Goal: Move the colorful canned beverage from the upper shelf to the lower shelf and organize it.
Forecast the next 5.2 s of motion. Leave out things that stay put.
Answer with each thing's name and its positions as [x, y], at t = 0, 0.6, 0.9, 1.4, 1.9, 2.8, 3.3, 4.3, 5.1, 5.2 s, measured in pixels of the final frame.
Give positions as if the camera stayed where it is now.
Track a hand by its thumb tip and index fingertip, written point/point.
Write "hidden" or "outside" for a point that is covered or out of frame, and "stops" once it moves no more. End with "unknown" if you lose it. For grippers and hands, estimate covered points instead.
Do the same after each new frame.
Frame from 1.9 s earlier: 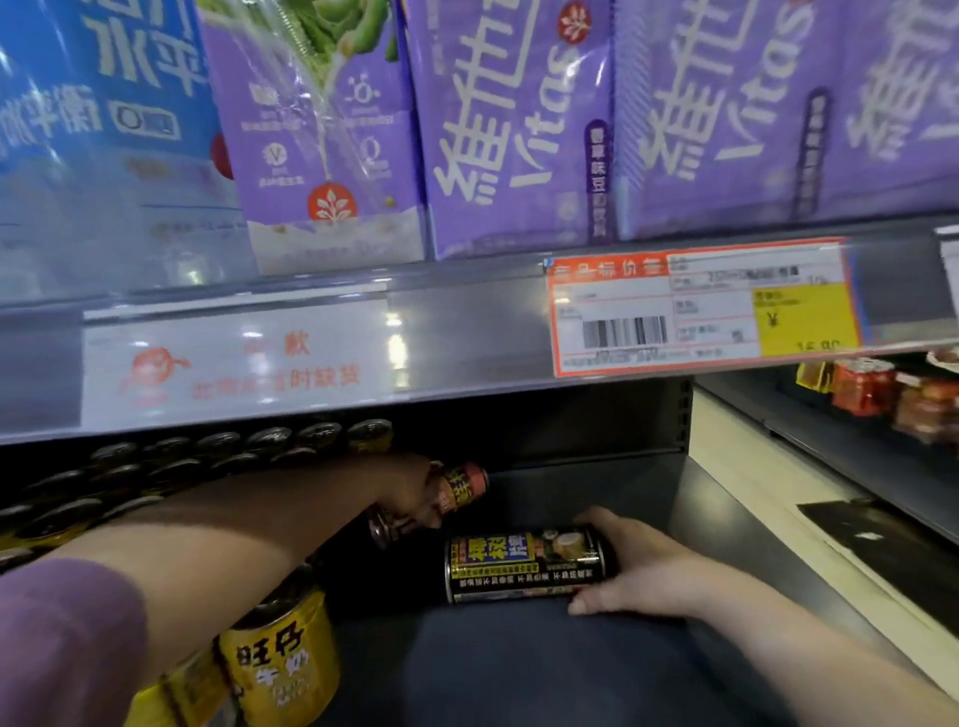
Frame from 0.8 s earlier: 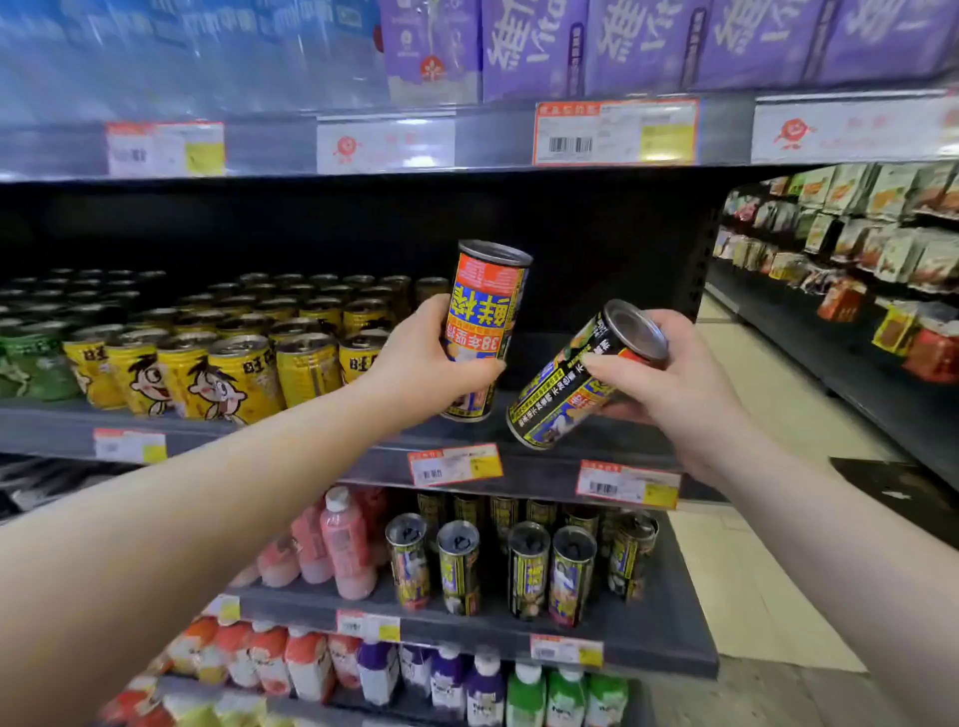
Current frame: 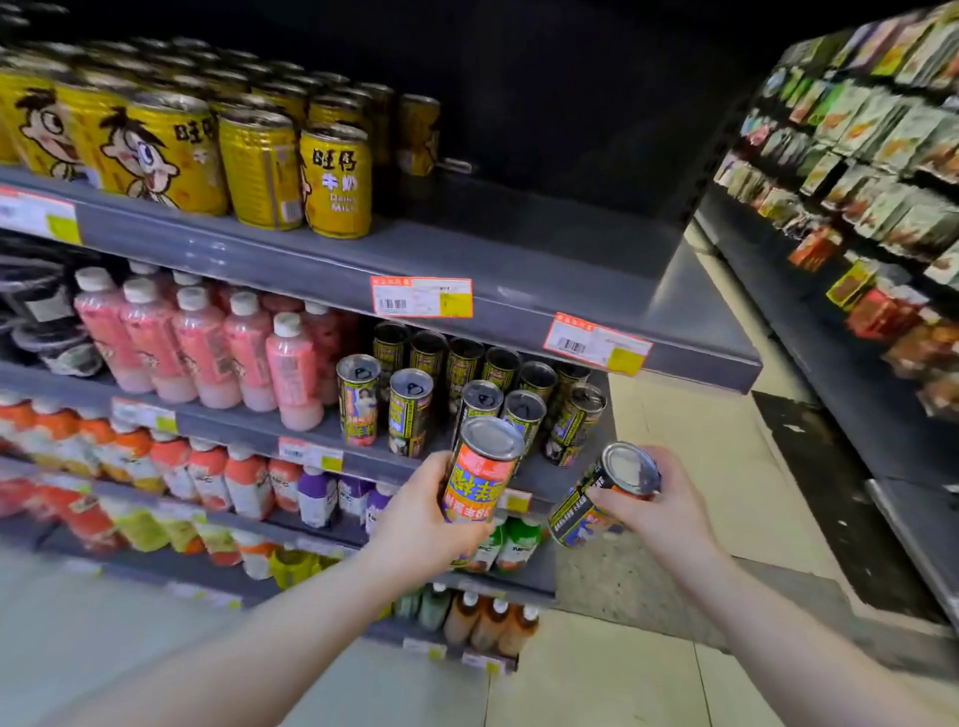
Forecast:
colorful coconut drink can: [479, 477] [557, 454] [588, 440] [586, 440] [609, 430] [599, 439] [468, 434] stops
colorful coconut drink can: [602, 495] [604, 451] [613, 449] [608, 451] [635, 457] [607, 456] [593, 449] stops
colorful coconut drink can: [358, 399] [358, 399] [358, 399] [358, 399] [358, 399] [358, 399] [358, 399] [377, 391] stops
left hand: [499, 532]/[483, 473] [558, 502]/[543, 454] [590, 483]/[569, 443] [583, 478]/[558, 437] [592, 444]/[579, 406] [574, 467]/[573, 422] [455, 441]/[450, 408] [381, 389]/[373, 334] [381, 388]/[371, 340] [391, 391]/[378, 332]
right hand: [578, 495]/[611, 458] [592, 446]/[615, 416] [596, 462]/[617, 424] [584, 490]/[598, 457] [635, 489]/[646, 467] [588, 471]/[602, 433] [584, 417]/[590, 393] [399, 399]/[408, 352] [460, 437]/[455, 375] [462, 428]/[452, 369]

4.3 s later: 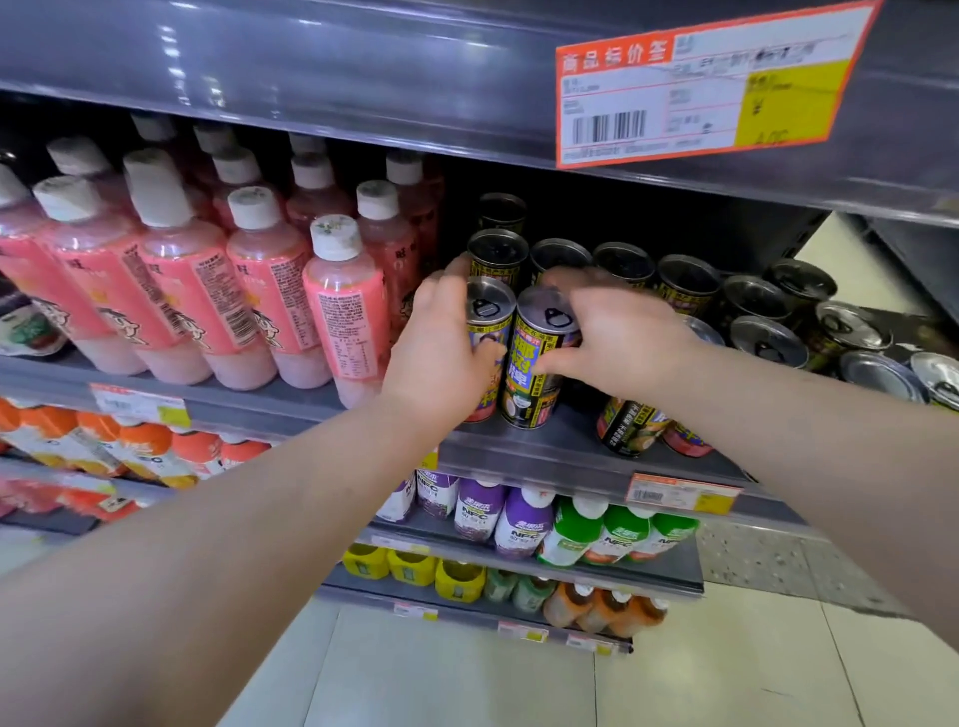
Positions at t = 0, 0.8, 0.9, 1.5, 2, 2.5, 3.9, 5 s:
colorful coconut drink can: [485, 345] [486, 340] [490, 344] [483, 368] [481, 354] [475, 360] hidden [469, 329]
colorful coconut drink can: [637, 415] [651, 388] [645, 386] [599, 380] [596, 399] [596, 399] [608, 375] [609, 388]
colorful coconut drink can: [689, 430] [689, 430] [689, 430] [689, 430] [689, 430] [689, 430] [689, 430] [703, 399]
left hand: [496, 340]/[474, 247] [494, 339]/[467, 260] [512, 342]/[480, 244] [563, 355]/[561, 285] [499, 362]/[484, 281] [516, 340]/[460, 262] [570, 356]/[564, 275] [630, 379]/[653, 294]
right hand: [529, 355]/[532, 275] [651, 414]/[618, 308] [648, 398]/[612, 298] [570, 375]/[568, 301] [527, 371]/[532, 312] [532, 375]/[530, 282] [601, 381]/[592, 282] [698, 398]/[690, 342]

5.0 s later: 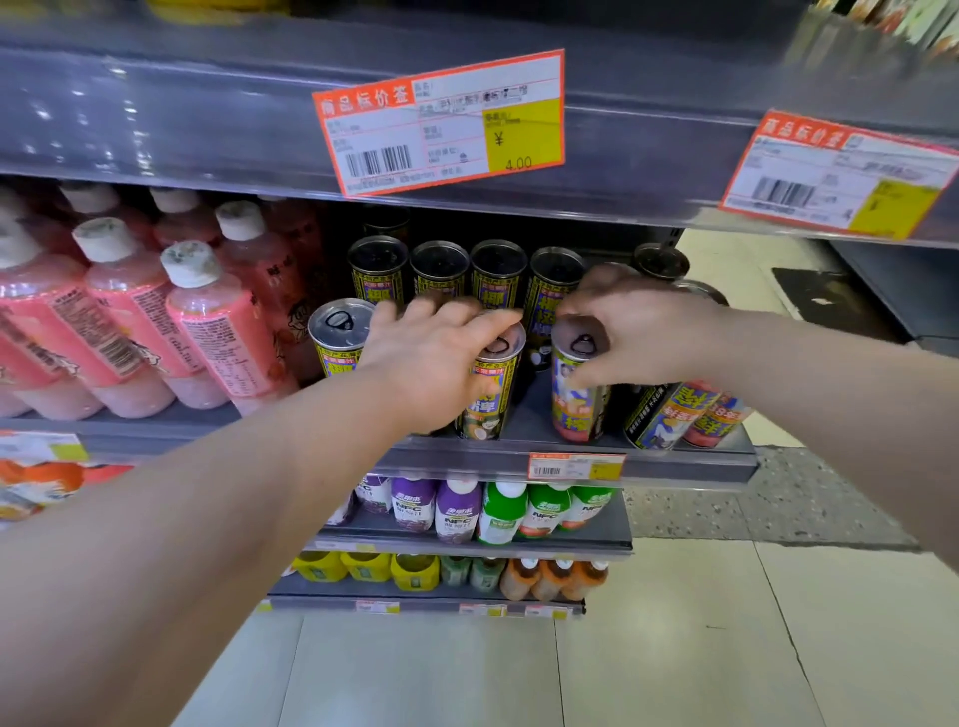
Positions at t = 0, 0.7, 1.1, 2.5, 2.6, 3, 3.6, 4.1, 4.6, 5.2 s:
colorful coconut drink can: [668, 408] [668, 408] [668, 408] [608, 383] [609, 382] [644, 380] [646, 394] [609, 381] [612, 372] [618, 382]
colorful coconut drink can: [578, 379] [547, 380] [545, 381] [554, 388] stops
right hand: [564, 380]/[559, 329] [523, 373]/[536, 322] [548, 375]/[542, 293] [598, 395]/[628, 313] [584, 431]/[613, 350] [599, 423]/[632, 373] [639, 400]/[672, 331] [609, 375]/[601, 311] [605, 372]/[627, 309] [597, 362]/[613, 307]

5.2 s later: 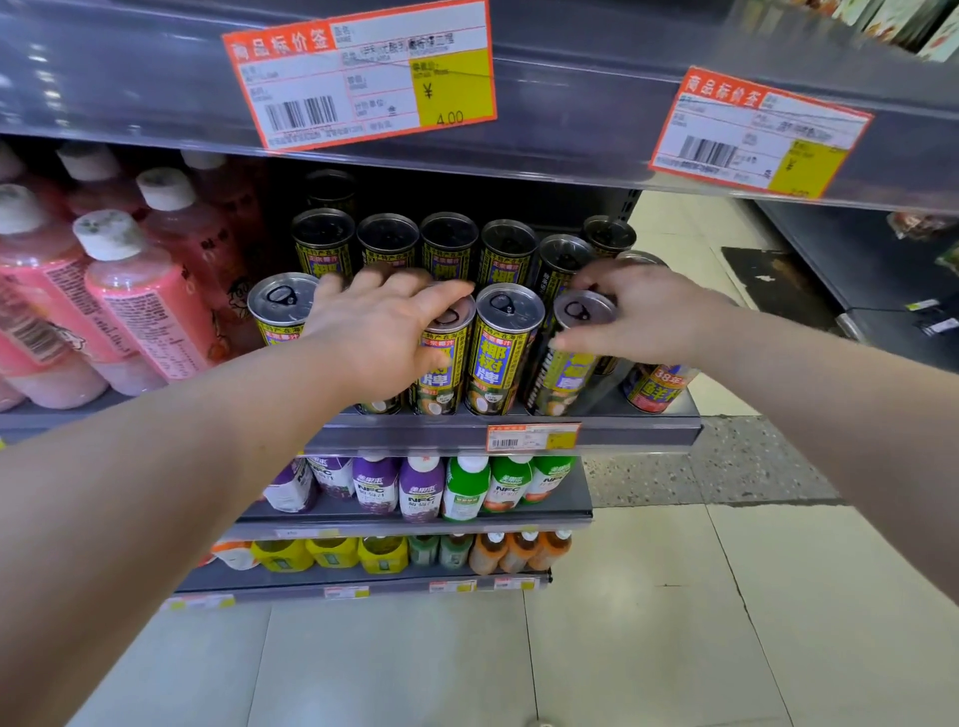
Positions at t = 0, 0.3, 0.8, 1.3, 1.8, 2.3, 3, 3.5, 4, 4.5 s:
colorful coconut drink can: [664, 375] [664, 375] [675, 352] [631, 351] [625, 355] [619, 354] [614, 368] stops
left hand: [455, 342]/[470, 259] [462, 354]/[471, 264] [602, 341]/[592, 256] [570, 335]/[582, 272] [570, 333]/[583, 271] [570, 335]/[582, 270] [592, 350]/[579, 266] [541, 335]/[471, 255] [361, 346]/[310, 276] [331, 340]/[315, 270]
right hand: [547, 331]/[563, 278] [602, 267]/[619, 265] [675, 345]/[688, 295] [620, 340]/[628, 297] [619, 362]/[635, 298] [603, 332]/[645, 289] [646, 271]/[667, 259] [594, 239]/[609, 223] [346, 247]/[345, 209] [317, 263]/[311, 225]

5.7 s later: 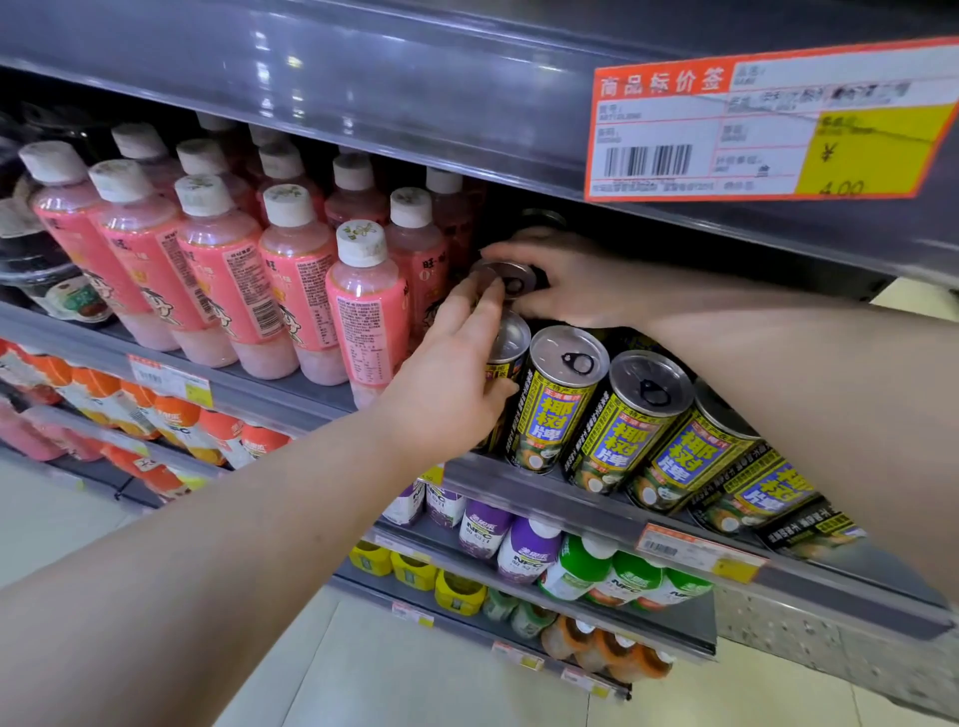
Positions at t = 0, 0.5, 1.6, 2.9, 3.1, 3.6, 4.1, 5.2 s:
left hand: [508, 377]/[498, 271] [516, 382]/[518, 270] [600, 416]/[577, 290] [748, 455]/[721, 343] [851, 487]/[779, 339] [839, 437]/[781, 334] [705, 411]/[634, 312] [537, 429]/[528, 331]
right hand: [511, 304]/[492, 261] [572, 321]/[559, 254] [697, 358]/[679, 279] [868, 371]/[873, 344] [853, 387]/[911, 365] [883, 344]/[878, 317] [818, 341]/[799, 333] [720, 448]/[704, 349]

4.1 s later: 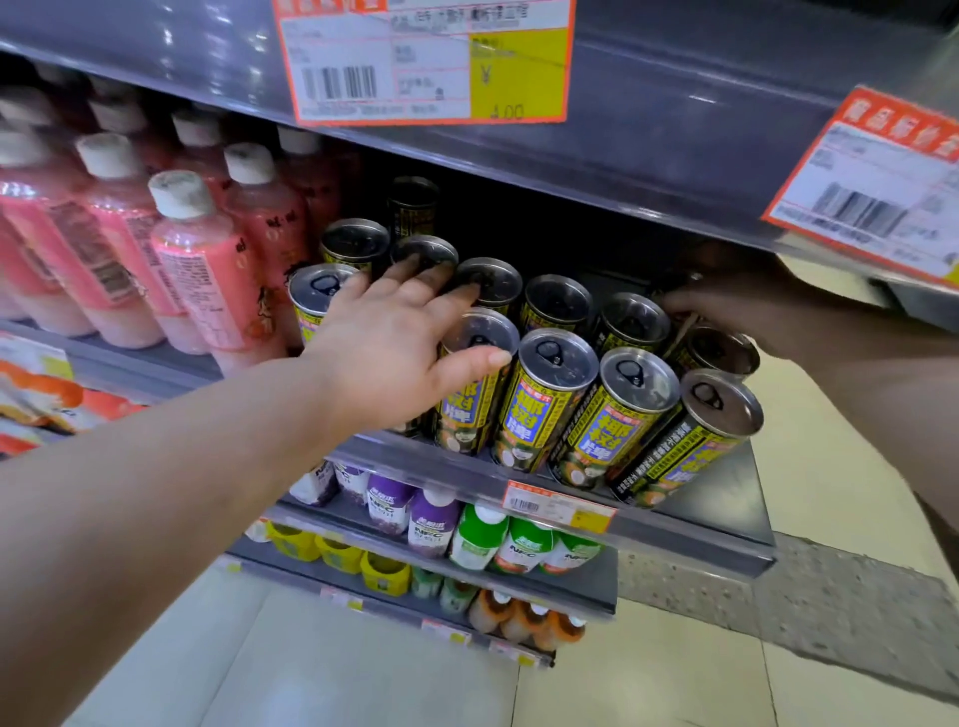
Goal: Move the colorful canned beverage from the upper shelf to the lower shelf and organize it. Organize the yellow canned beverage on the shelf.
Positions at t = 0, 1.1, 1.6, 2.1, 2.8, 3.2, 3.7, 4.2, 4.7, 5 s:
colorful coconut drink can: [685, 439] [685, 439] [677, 453] [676, 445] [725, 467] [725, 467] hidden hidden hidden hidden
left hand: [501, 354]/[480, 272] [385, 387]/[376, 291] [330, 341]/[385, 293] [361, 361]/[397, 262] unknown
right hand: [657, 303]/[647, 297] [549, 399]/[544, 308] [648, 394]/[696, 395] [651, 433]/[703, 349] unknown

